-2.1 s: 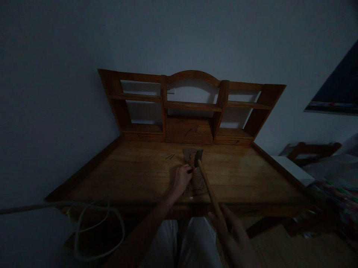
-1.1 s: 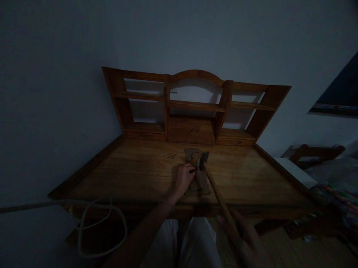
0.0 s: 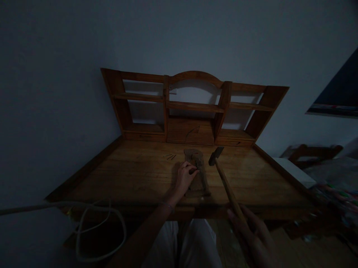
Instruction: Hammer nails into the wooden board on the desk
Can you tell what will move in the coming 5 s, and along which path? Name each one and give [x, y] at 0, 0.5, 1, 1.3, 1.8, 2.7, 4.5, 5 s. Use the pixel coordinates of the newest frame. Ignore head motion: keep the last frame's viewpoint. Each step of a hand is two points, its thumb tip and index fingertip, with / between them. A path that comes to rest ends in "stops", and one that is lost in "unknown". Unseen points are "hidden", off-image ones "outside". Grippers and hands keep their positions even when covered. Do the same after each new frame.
wooden-handled hammer: [229, 190] [223, 190] [218, 192] [218, 192] [223, 186] [235, 170] [232, 172] [231, 172]
thin metal nail: [168, 155] [168, 155] [168, 155] [168, 155] [168, 155] [168, 155] [166, 151] [183, 171]
left hand: [198, 171]/[198, 170] [197, 170]/[197, 170] [196, 170]/[197, 171] [197, 170]/[196, 172] [197, 171]/[197, 171] [197, 168]/[197, 173] [169, 151]/[168, 151] [181, 170]/[182, 172]
right hand: [234, 212]/[235, 206] [231, 214]/[232, 205] [225, 213]/[226, 205] [225, 214]/[227, 206] [227, 208]/[226, 200] [233, 179]/[232, 182] [231, 180]/[228, 181] [230, 181]/[227, 180]

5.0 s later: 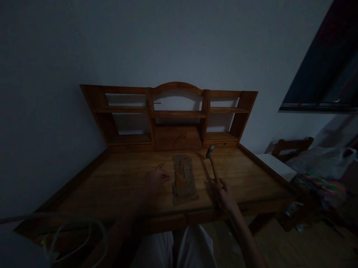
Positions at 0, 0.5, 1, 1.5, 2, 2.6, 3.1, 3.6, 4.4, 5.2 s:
wooden-handled hammer: [215, 173] [213, 174] [213, 174] [212, 174] [214, 175] [214, 180] [213, 183] [213, 185] [203, 194] [204, 198]
thin metal nail: [169, 179] [182, 176] stops
left hand: [169, 178]/[169, 179] [182, 176]/[182, 176] [183, 175]/[183, 174] [184, 176]/[184, 177] [186, 178]/[187, 178] [185, 177]/[186, 177] [184, 177]/[186, 175] [185, 177]/[186, 176] [185, 177]/[184, 181] [184, 179]/[185, 181]
right hand: [215, 182]/[213, 182] [213, 182]/[212, 182] [212, 182]/[211, 182] [212, 182]/[211, 182] [214, 186]/[215, 184] [217, 200]/[217, 195] [217, 206]/[218, 199] [217, 206]/[218, 200] [210, 218]/[214, 210] [212, 222]/[216, 214]

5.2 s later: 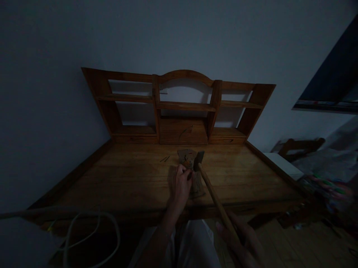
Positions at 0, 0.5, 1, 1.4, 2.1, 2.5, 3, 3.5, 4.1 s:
wooden-handled hammer: [214, 197] [221, 191] [218, 188] [217, 190] [216, 190] [212, 195] [210, 197] [225, 186] [227, 188]
left hand: [191, 174]/[191, 176] [192, 173]/[192, 168] [192, 173]/[194, 169] [192, 172]/[193, 168] [191, 173]/[191, 174] [191, 174]/[192, 177] [190, 175]/[191, 178] [193, 174]/[195, 169] [193, 173]/[194, 164]
right hand: [226, 224]/[226, 214] [229, 220]/[230, 213] [227, 212]/[228, 204] [226, 211]/[226, 205] [225, 215]/[225, 206] [220, 215]/[220, 209] [222, 223]/[221, 214] [234, 225]/[237, 212] [237, 225]/[238, 212]

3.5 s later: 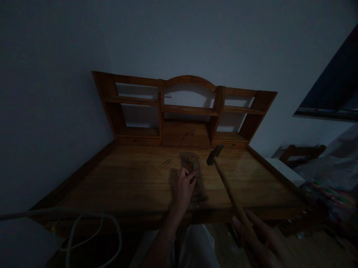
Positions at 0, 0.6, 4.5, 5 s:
thin metal nail: [166, 162] [166, 162] [195, 179] [196, 178]
left hand: [196, 177]/[197, 172] [196, 176]/[197, 168] [196, 180]/[197, 180] [196, 179]/[196, 180]

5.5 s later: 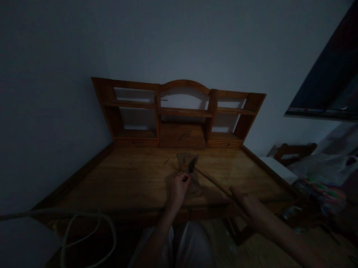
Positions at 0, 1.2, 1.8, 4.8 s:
wooden-handled hammer: [218, 185] [222, 178] [223, 182] [243, 200]
thin metal nail: [167, 162] [167, 162] [167, 162] [191, 177]
right hand: [229, 201]/[228, 197] [235, 198]/[231, 189] [234, 203]/[233, 194] [254, 236]/[247, 219]

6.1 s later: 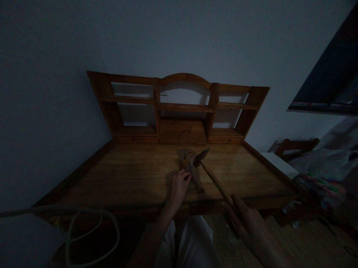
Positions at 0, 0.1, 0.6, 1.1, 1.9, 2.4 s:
wooden-handled hammer: [218, 186] [221, 182] [223, 184] [224, 185] [226, 187] [226, 188]
left hand: [191, 176]/[193, 178] [191, 176]/[192, 177] [193, 176]/[195, 170] [193, 175]/[193, 167] stops
right hand: [227, 208]/[227, 198] [230, 206]/[230, 196] [233, 206]/[233, 199] [234, 208]/[234, 198] [237, 211]/[235, 202] [237, 212]/[235, 202]

